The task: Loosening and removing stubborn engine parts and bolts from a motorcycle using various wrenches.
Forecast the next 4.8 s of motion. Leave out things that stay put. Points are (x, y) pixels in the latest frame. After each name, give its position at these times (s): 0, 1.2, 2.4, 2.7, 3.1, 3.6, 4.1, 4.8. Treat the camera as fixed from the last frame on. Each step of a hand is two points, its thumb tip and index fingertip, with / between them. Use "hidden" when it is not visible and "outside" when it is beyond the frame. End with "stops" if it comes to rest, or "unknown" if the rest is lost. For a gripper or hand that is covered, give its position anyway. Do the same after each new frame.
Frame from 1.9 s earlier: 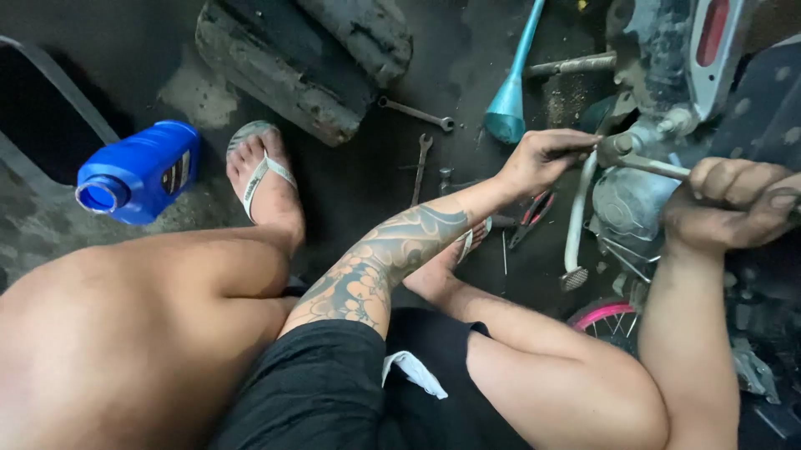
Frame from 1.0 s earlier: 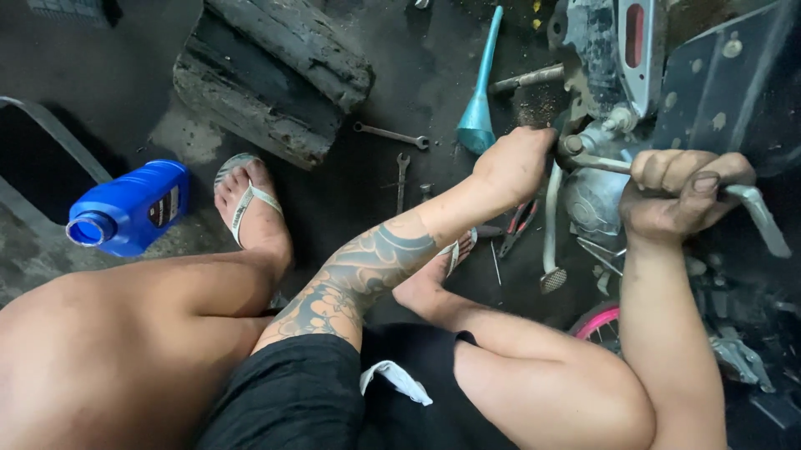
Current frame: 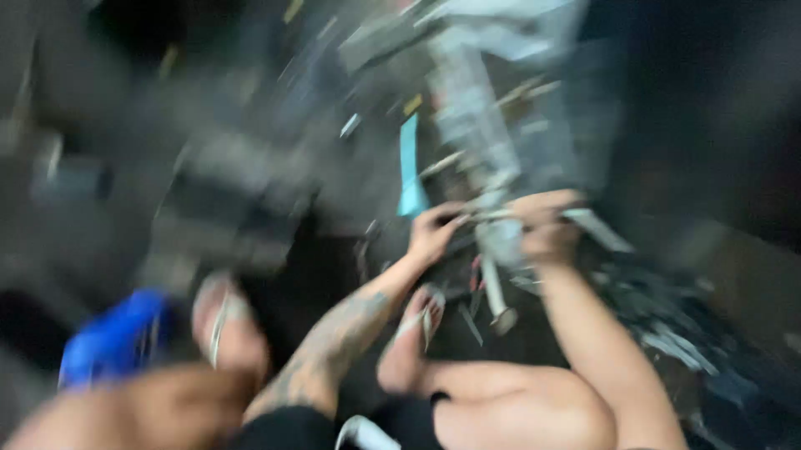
bent metal kick-start lever: (532, 214) (528, 198) (513, 190) stops
small silver wrench: hidden (413, 181) (419, 197) (420, 201) stops
left hand: (469, 220)/(465, 209) (410, 190)/(416, 184) (431, 209)/(434, 206) (431, 207)/(431, 209) (434, 216)/(436, 215) (414, 189)/(418, 176) (432, 207)/(436, 209) (420, 192)/(423, 191)
right hand: (539, 221)/(547, 217) (500, 195)/(507, 202) (488, 188)/(492, 189) (484, 189)/(490, 188) (487, 190)/(495, 198) (489, 190)/(495, 195) (484, 184)/(483, 188) (485, 186)/(490, 192)

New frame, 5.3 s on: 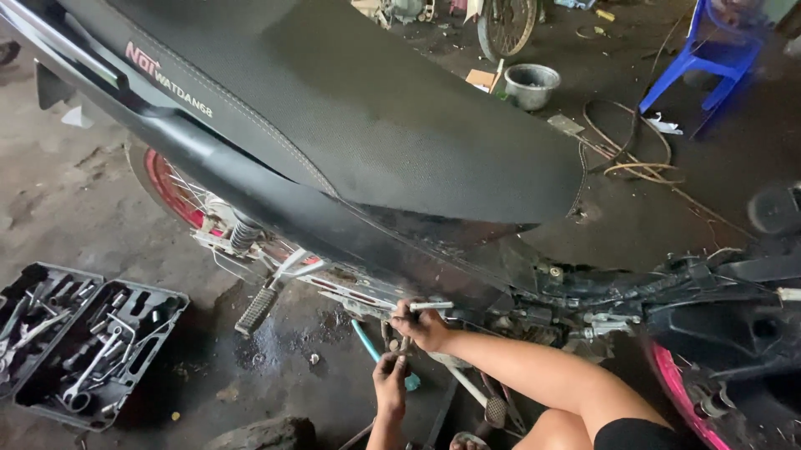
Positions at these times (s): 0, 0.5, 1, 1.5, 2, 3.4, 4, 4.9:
bent metal kick-start lever: (414, 310) (415, 308) (412, 314) (412, 311) (417, 312) (415, 309) (418, 302) (424, 275)
left hand: (401, 357)/(406, 355) (404, 357)/(406, 353) (375, 356)/(375, 351) (401, 359)/(404, 356) (401, 363)/(401, 364) (372, 344)/(372, 333) (402, 348)/(401, 342) (406, 324)/(404, 320)
right hand: (398, 323)/(399, 319) (400, 322)/(404, 320) (396, 325)/(402, 327) (396, 324)/(402, 326) (400, 325)/(409, 324) (398, 320)/(410, 321) (405, 312)/(397, 304) (415, 276)/(422, 276)

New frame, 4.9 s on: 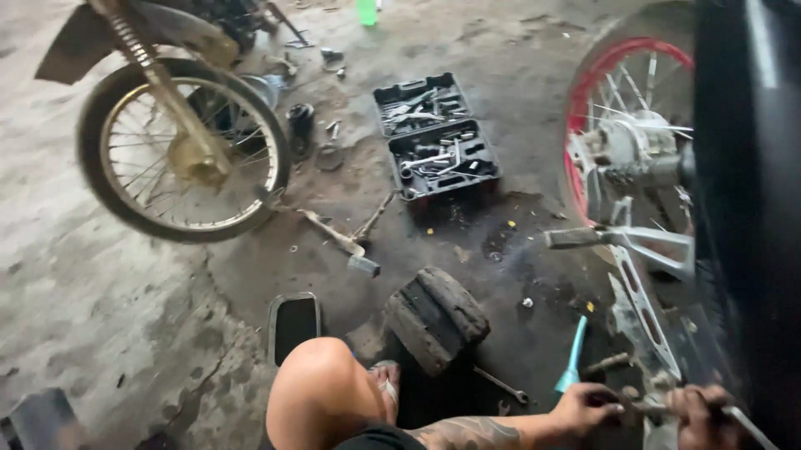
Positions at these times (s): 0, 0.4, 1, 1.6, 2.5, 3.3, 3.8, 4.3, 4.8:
bent metal kick-start lever: (701, 409) (698, 422) (691, 408) (719, 418) (719, 422) (732, 433) (730, 431) (720, 426) (719, 427)
left hand: (617, 409)/(618, 404) (623, 425)/(629, 409) (602, 409)/(613, 405) (614, 418)/(610, 408) (631, 421)/(633, 417) (626, 423)/(636, 413) (628, 433)/(631, 426) (627, 429)/(635, 414) (616, 430)/(621, 432)
right hand: (687, 396)/(700, 407) (719, 398)/(718, 404) (674, 397)/(684, 405) (697, 401)/(698, 421) (701, 413)/(717, 430) (711, 411)/(724, 445) (713, 412)/(727, 445) (711, 424)/(733, 438) (720, 431)/(736, 440)

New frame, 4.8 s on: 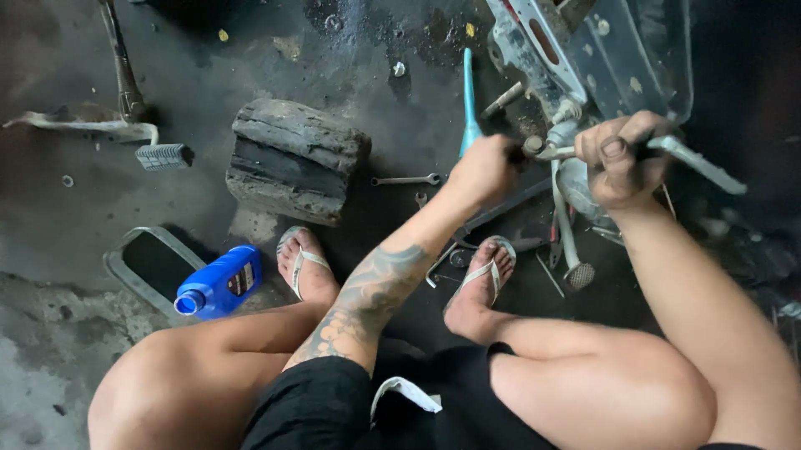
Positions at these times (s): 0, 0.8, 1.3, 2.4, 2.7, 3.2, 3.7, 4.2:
bent metal kick-start lever: (613, 149) (611, 148) (615, 152) (597, 153) (579, 152) (595, 165) (600, 155) (593, 157)
small silver wrench: (506, 162) (506, 164) (508, 168) (508, 167) (512, 165) (517, 162) (513, 155) (485, 144)
left hand: (508, 173)/(513, 169) (520, 164)/(523, 147) (519, 171)/(524, 158) (517, 168)/(520, 156) (513, 165)/(513, 164) (520, 171)/(523, 152) (515, 159)/(521, 144) (536, 132)/(537, 132)
right hand: (614, 159)/(630, 152) (609, 161)/(625, 152) (608, 155)/(630, 157) (622, 149)/(639, 147) (614, 151)/(626, 152) (648, 185)/(661, 189) (657, 176)/(662, 181) (648, 192)/(648, 181)

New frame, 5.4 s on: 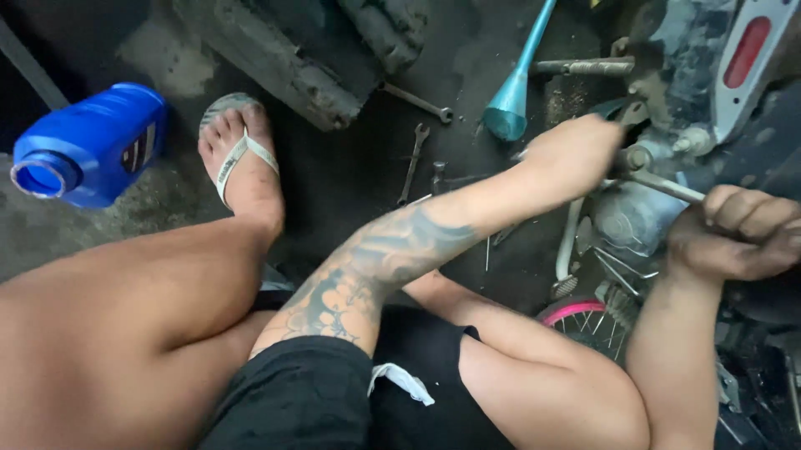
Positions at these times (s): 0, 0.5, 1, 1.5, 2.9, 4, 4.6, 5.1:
bent metal kick-start lever: (696, 198) (714, 205) (711, 197) (704, 199) (723, 220) (734, 210) (739, 204) (732, 202)
small silver wrench: (528, 155) (576, 157) (576, 166) (578, 161) hidden (523, 176) (581, 149) (580, 160)
left hand: (608, 153)/(598, 157) (565, 168)/(585, 146) (581, 173)/(593, 150) (574, 174)/(596, 156) (568, 169)/(603, 141) (596, 173)/(591, 176) (558, 166)/(596, 140) (592, 168)/(603, 151)
right hand: outside/(763, 239) (794, 232)/(782, 235) outside/(787, 231) outside/(779, 232) (800, 239)/(791, 245) (792, 225)/outside (797, 222)/(798, 225) (800, 219)/outside

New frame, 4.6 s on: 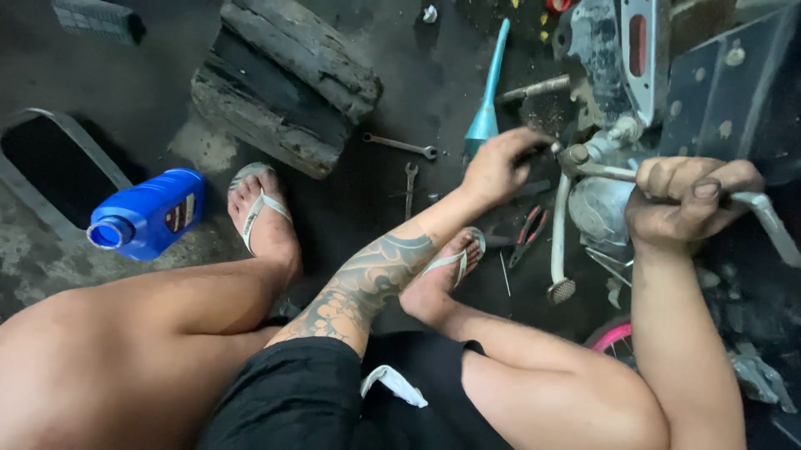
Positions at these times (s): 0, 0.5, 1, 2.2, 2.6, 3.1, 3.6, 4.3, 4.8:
small silver wrench: (538, 151) (541, 161) hidden (467, 162) (535, 161) (544, 161) (485, 173) (538, 166) (538, 169)
left hand: (521, 168)/(549, 141) (553, 168)/(559, 152) (551, 162)/(546, 166) (525, 139)/(531, 130) (546, 168)/(556, 149) (551, 168)/(559, 155) (547, 163)/(546, 161) (548, 172)/(556, 157) (542, 177)/(555, 162)

